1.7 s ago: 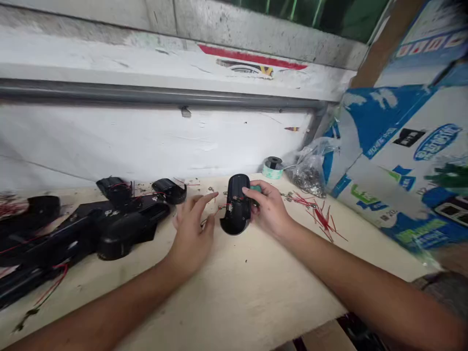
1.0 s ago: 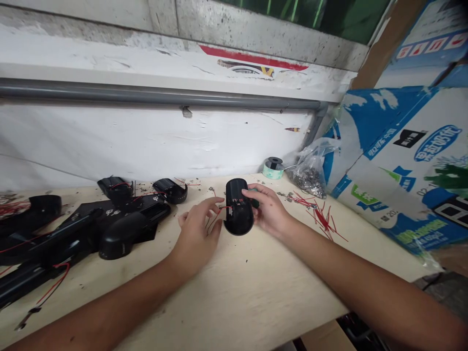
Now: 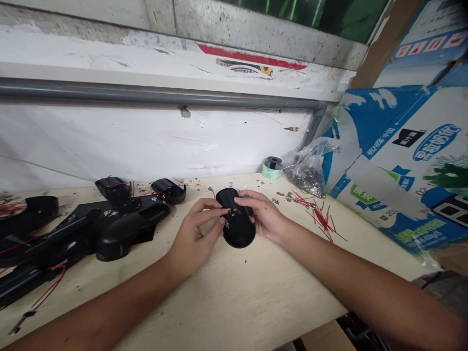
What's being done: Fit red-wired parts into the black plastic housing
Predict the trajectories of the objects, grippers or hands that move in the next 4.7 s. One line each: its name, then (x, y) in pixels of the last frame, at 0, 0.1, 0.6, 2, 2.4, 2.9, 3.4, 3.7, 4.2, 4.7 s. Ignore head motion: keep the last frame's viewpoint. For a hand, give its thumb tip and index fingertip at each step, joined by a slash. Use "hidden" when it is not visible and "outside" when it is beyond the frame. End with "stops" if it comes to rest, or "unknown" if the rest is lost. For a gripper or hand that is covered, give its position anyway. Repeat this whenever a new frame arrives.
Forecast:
black plastic housing: (237, 219) (239, 220) (241, 218) (242, 214) (242, 216) (235, 223) (235, 229) (236, 230) (235, 230) (236, 226)
left hand: (224, 218)/(234, 212) (224, 221)/(236, 213) (219, 231)/(243, 214) (222, 230)/(241, 208) (221, 233)/(239, 211) (222, 223)/(231, 218) (221, 227)/(232, 225) stops
right hand: (235, 200)/(237, 196) (235, 200)/(235, 195) (236, 201)/(235, 196) (239, 198)/(239, 193) (238, 199)/(238, 195) (234, 202)/(238, 199) (232, 207)/(235, 203) (232, 209)/(235, 204) (230, 210)/(233, 203) (232, 206)/(232, 201)

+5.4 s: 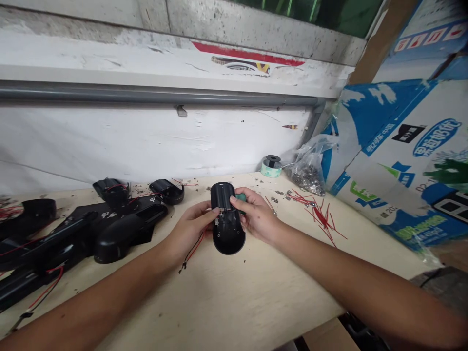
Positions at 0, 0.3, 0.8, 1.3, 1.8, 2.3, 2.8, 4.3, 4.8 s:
black plastic housing: (227, 218) (226, 221) (225, 222) (224, 219) (223, 219) (203, 207) (206, 209) (224, 231) (219, 242)
green-handled screwdriver: (241, 198) (239, 200) (239, 201) (236, 205) (236, 204) (254, 198) (250, 205) (251, 205) (235, 227)
left hand: (221, 209)/(231, 205) (224, 213)/(233, 210) (225, 214)/(232, 215) (223, 211)/(230, 209) (223, 210)/(227, 210) (201, 201)/(205, 203) (206, 201)/(206, 197) (219, 214)/(221, 204) (220, 211)/(224, 214)
right hand: (230, 199)/(233, 198) (229, 201)/(231, 201) (228, 202)/(233, 202) (222, 222)/(226, 202) (225, 215)/(226, 199) (246, 201)/(243, 200) (247, 208)/(244, 208) (235, 200)/(234, 199) (221, 226)/(213, 227)

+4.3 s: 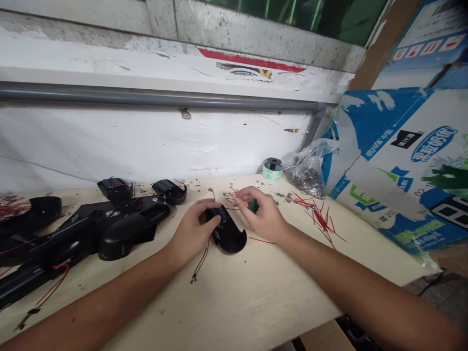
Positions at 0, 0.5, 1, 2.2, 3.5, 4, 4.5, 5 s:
black plastic housing: (226, 231) (221, 240) (227, 245) stops
green-handled screwdriver: (252, 206) (236, 228) (266, 206) (248, 204) (234, 206) (232, 208) (233, 208) (234, 204)
short red wire with metal terminal: (260, 240) (260, 240) (260, 240) (224, 206) (219, 212) stops
left hand: (221, 215)/(223, 205) (222, 211)/(226, 215) (222, 208)/(223, 213) (217, 205)/(217, 203) (226, 217)/(225, 214) (226, 219)/(227, 221) (227, 219)/(227, 221) (228, 215)/(226, 214)
right hand: (237, 201)/(236, 200) (222, 226)/(214, 227) (263, 235)/(264, 215) (234, 205)/(240, 208) (226, 209)/(230, 216) (225, 210)/(232, 219) (225, 209)/(233, 220) (229, 203)/(232, 215)

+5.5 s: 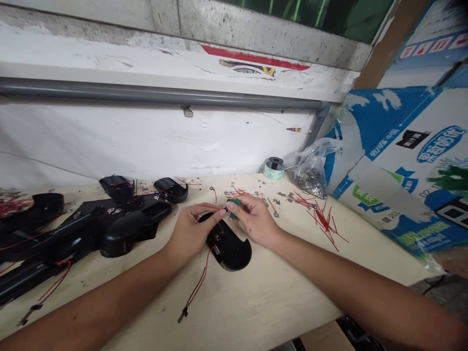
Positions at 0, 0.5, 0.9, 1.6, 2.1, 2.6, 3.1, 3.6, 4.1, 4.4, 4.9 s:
black plastic housing: (228, 245) (228, 245) (231, 245) (227, 231) (228, 231) (229, 231) (232, 231) (232, 222) (221, 216) (219, 216) (221, 221)
green-handled screwdriver: (234, 204) (246, 200) (240, 222) hidden hidden hidden hidden hidden (241, 195) (238, 214) (234, 222)
short red wire with metal terminal: (214, 208) (208, 204) (215, 208) (219, 213) (220, 214) (221, 215) (222, 219) (230, 204) (217, 199) (219, 199) (229, 207)
left hand: (228, 212)/(225, 212) (224, 208)/(220, 212) (224, 213)/(223, 216) (227, 215)/(227, 220) (229, 219)/(229, 225) (230, 219)/(230, 225) (231, 221)/(233, 226) (229, 210)/(234, 201) (222, 208)/(226, 202) (223, 207)/(225, 199) (228, 208)/(226, 200)
right hand: (227, 203)/(230, 214) (237, 198)/(232, 199) (227, 226)/(240, 237) (230, 208)/(236, 218) (233, 209)/(236, 218) (233, 209)/(236, 219) (234, 210)/(238, 219) (234, 199)/(234, 209) (235, 198)/(237, 191) (230, 202)/(232, 203) (224, 209)/(229, 212)

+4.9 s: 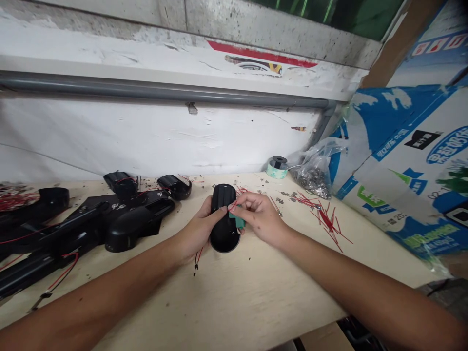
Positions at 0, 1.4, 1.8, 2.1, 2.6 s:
black plastic housing: (224, 218) (221, 219) (221, 219) (222, 211) (218, 208)
green-handled screwdriver: (238, 220) (237, 220) (236, 221) (247, 198) (251, 214)
short red wire with metal terminal: (233, 205) (234, 203) (234, 203) (227, 197) (223, 190)
left hand: (232, 206)/(230, 198) (231, 210)/(233, 200) (233, 210)/(233, 201) (221, 201)/(229, 204) (210, 193)/(227, 196)
right hand: (228, 207)/(232, 210) (229, 204)/(239, 207) (227, 205)/(237, 209) (245, 188)/(245, 190) (241, 212)/(237, 218)

